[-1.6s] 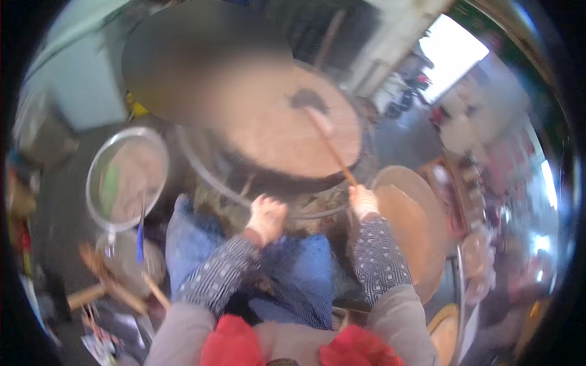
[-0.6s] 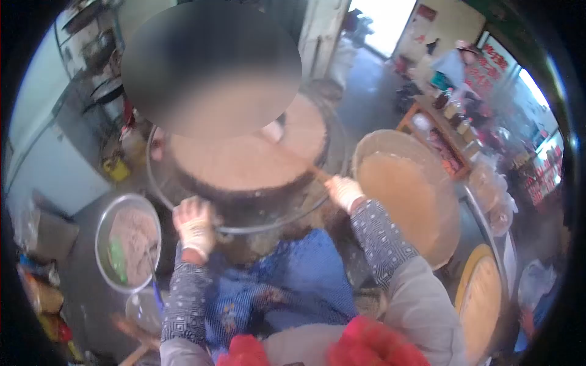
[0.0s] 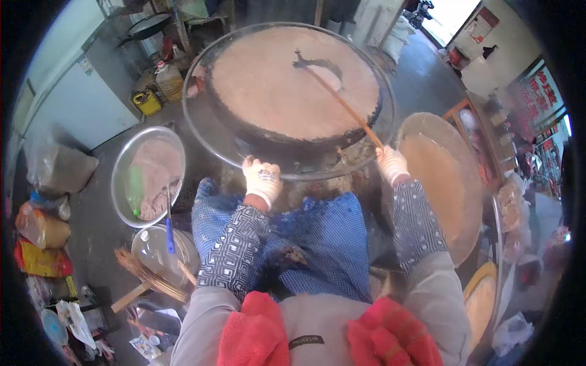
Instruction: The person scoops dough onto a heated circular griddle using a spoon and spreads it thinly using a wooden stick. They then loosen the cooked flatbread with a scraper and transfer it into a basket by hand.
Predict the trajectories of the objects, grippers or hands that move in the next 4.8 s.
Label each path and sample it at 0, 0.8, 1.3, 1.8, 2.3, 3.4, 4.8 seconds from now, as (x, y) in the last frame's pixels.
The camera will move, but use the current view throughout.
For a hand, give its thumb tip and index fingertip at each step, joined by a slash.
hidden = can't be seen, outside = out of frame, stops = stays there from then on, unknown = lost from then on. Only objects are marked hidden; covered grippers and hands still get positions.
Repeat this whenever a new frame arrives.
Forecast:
thin wooden spreading stick: (343, 105) (372, 136) (349, 124) (334, 99) (341, 128) (339, 121) (303, 151)
metal ladle with blue handle: (169, 217) (169, 217) (169, 217) hidden hidden (167, 206) (276, 95)
round rotating griddle with metal ring: (293, 90) (304, 85) (295, 88) (290, 95) (290, 95) (291, 87) (291, 87)
thin round sheet of dough: (295, 83) (313, 82) (305, 81) (298, 82) (299, 76) (296, 72) (303, 74)
left hand: (279, 181)/(273, 175) (268, 159)/(271, 142) (273, 182)/(269, 170) (200, 148)/(201, 143) (199, 138)/(200, 136) (172, 239)/(160, 228) (289, 105)/(296, 112)
right hand: (378, 148)/(384, 153) (382, 156)/(387, 161) (389, 164)/(394, 167) (374, 127)/(378, 143) (352, 169)/(345, 163) (339, 138)/(337, 129) (305, 160)/(300, 150)

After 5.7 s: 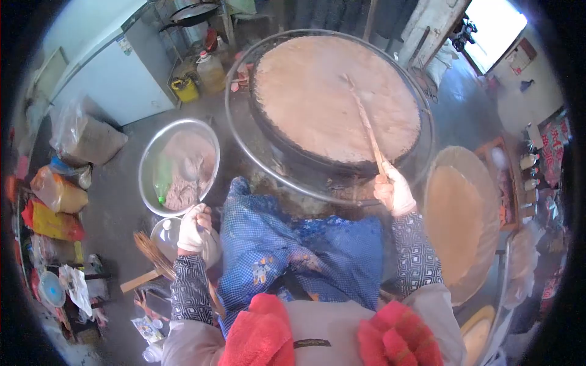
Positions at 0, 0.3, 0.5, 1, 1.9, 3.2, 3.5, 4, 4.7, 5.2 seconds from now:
thin wooden spreading stick: (366, 128) (397, 121) (385, 136) (412, 150) (395, 163) (415, 154) (353, 137) (341, 133) (284, 126) (409, 118)
metal ladle with blue handle: (198, 190) (198, 193) (201, 197) (215, 210) stops
round rotating griddle with metal ring: (335, 102) (335, 102) (335, 102) (336, 105) (332, 106) (346, 106) (340, 103) stops
thin round sheet of dough: (336, 99) (334, 99) (335, 99) (339, 100) (350, 103) (347, 102) (345, 99) (341, 98) stops
left hand: (200, 204)/(204, 207) (207, 206)/(202, 201) (234, 180)/(230, 157) (307, 199)/(305, 191) (239, 148)/(239, 146) (257, 188)/(262, 163) (247, 162)/(247, 152) (301, 199)/(298, 188) (319, 200)/(322, 184) (237, 149)/(243, 132)
right hand: (386, 164)/(379, 173) (417, 166)/(417, 154) (389, 160)/(386, 149) (410, 166)/(407, 159) (387, 173)/(385, 161) (407, 171)/(407, 165) (355, 191)/(356, 178) (370, 184)/(368, 165) (310, 174)/(308, 158) (421, 164)/(422, 153)

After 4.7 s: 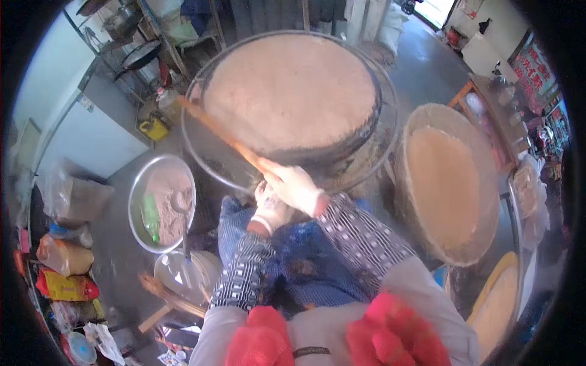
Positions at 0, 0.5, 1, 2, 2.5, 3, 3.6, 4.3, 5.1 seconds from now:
thin wooden spreading stick: (229, 139) (359, 91) (255, 156) (351, 91) (184, 234) (160, 314) hidden hidden hidden
broad wooden scraper stick: (214, 310) (214, 310) (214, 310) (214, 310) (214, 310) (214, 310) (215, 206) (394, 129) (295, 139)
round rotating griddle with metal ring: (290, 97) (289, 97) (296, 99) (291, 104) (286, 99) (286, 99) (286, 99) (312, 97) (300, 98)
thin round sheet of dough: (289, 93) (289, 92) (295, 95) (292, 99) (284, 95) (284, 95) (284, 95) (312, 93) (301, 95)
left hand: (293, 198)/(291, 182) (205, 172)/(205, 155) (338, 231)/(338, 222) (206, 156)/(207, 155) (338, 267)/(349, 261) (196, 332)/(183, 324) (150, 254)/(153, 241) (361, 193)/(357, 175) (284, 120)/(285, 96)
right hand: (269, 176)/(264, 162) (389, 133)/(386, 121) (314, 199)/(306, 187) (377, 120)/(377, 109) (292, 246)/(290, 233) (201, 315)/(210, 315) (384, 303)/(360, 290) (405, 222)/(396, 212) (331, 175)/(323, 168)

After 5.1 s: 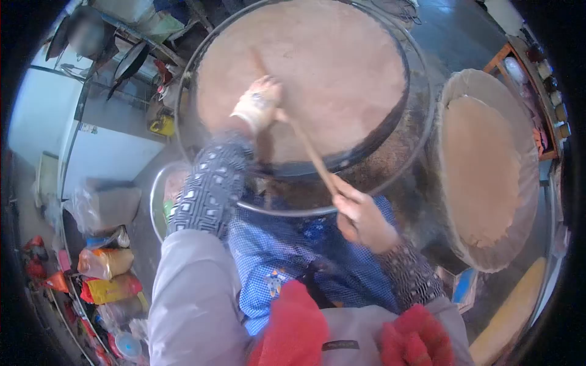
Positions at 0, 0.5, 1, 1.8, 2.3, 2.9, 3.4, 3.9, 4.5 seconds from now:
broad wooden scraper stick: (300, 135) (380, 170) (246, 178) (287, 190) (358, 158) (391, 169) (257, 167) (344, 191) (222, 170)
left hand: (283, 115)/(279, 85) (370, 180)/(367, 119) (238, 162)/(225, 133) (335, 224)/(325, 199) (355, 157)/(356, 119) (386, 180)/(392, 127) (249, 153)/(241, 120) (339, 194)/(341, 152) (249, 208)/(238, 193)
right hand: (337, 200)/(331, 182) (374, 269)/(385, 244) (294, 244)/(290, 220) (343, 274)/(342, 251) (375, 248)/(372, 226) (378, 263)/(385, 241) (300, 226)/(297, 201) (355, 283)/(357, 260) (276, 233)/(276, 207)

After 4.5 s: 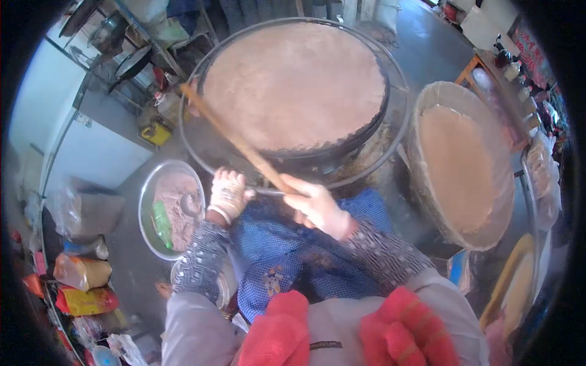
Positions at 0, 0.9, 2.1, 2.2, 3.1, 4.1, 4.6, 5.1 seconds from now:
broad wooden scraper stick: (240, 144) (364, 131) (375, 122) (362, 122) (339, 152) (355, 152) (343, 124) (256, 157)
left hand: (253, 194)/(242, 180) (356, 129)/(358, 103) (371, 127)/(366, 100) (358, 124)/(352, 98) (335, 147)/(333, 116) (362, 169)/(358, 134) (337, 119)/(330, 92) (244, 150)/(234, 121)
right hand: (290, 199)/(287, 180) (384, 198)/(375, 186) (396, 189)/(389, 179) (389, 187)/(380, 176) (364, 222)/(357, 207) (383, 247)/(383, 229) (376, 190)/(364, 179) (306, 212)/(304, 193)

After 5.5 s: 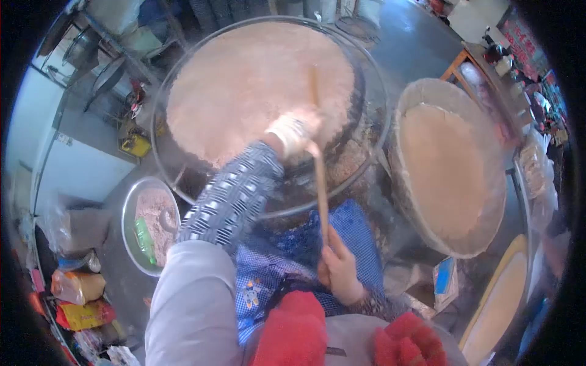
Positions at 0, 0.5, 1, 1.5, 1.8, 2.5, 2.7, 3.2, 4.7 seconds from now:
broad wooden scraper stick: (319, 160) (284, 149) (248, 182) (337, 175) (298, 152) (302, 121) (340, 82) (286, 191) (198, 190)
round rotating griddle with metal ring: (261, 99) (259, 100) (266, 103) (273, 101) (273, 101) (262, 103) stops
thin round sheet of dough: (260, 95) (259, 96) (267, 99) (272, 97) (272, 97) (261, 99) stops
left hand: (314, 158)/(318, 118) (225, 218)/(218, 207) (293, 230)/(286, 211) (330, 179)/(333, 144) (293, 148)/(287, 117) (233, 221)/(222, 206) (259, 221)/(245, 211) (307, 229)/(291, 187) (165, 193)/(164, 178)
right hand: (323, 250)/(325, 230) (331, 218)/(327, 201) (313, 256)/(310, 236) (365, 261)/(352, 246) (336, 227)/(324, 211) (359, 170)/(353, 151) (356, 145)/(358, 131) (349, 276)/(346, 258) (268, 240)/(264, 219)

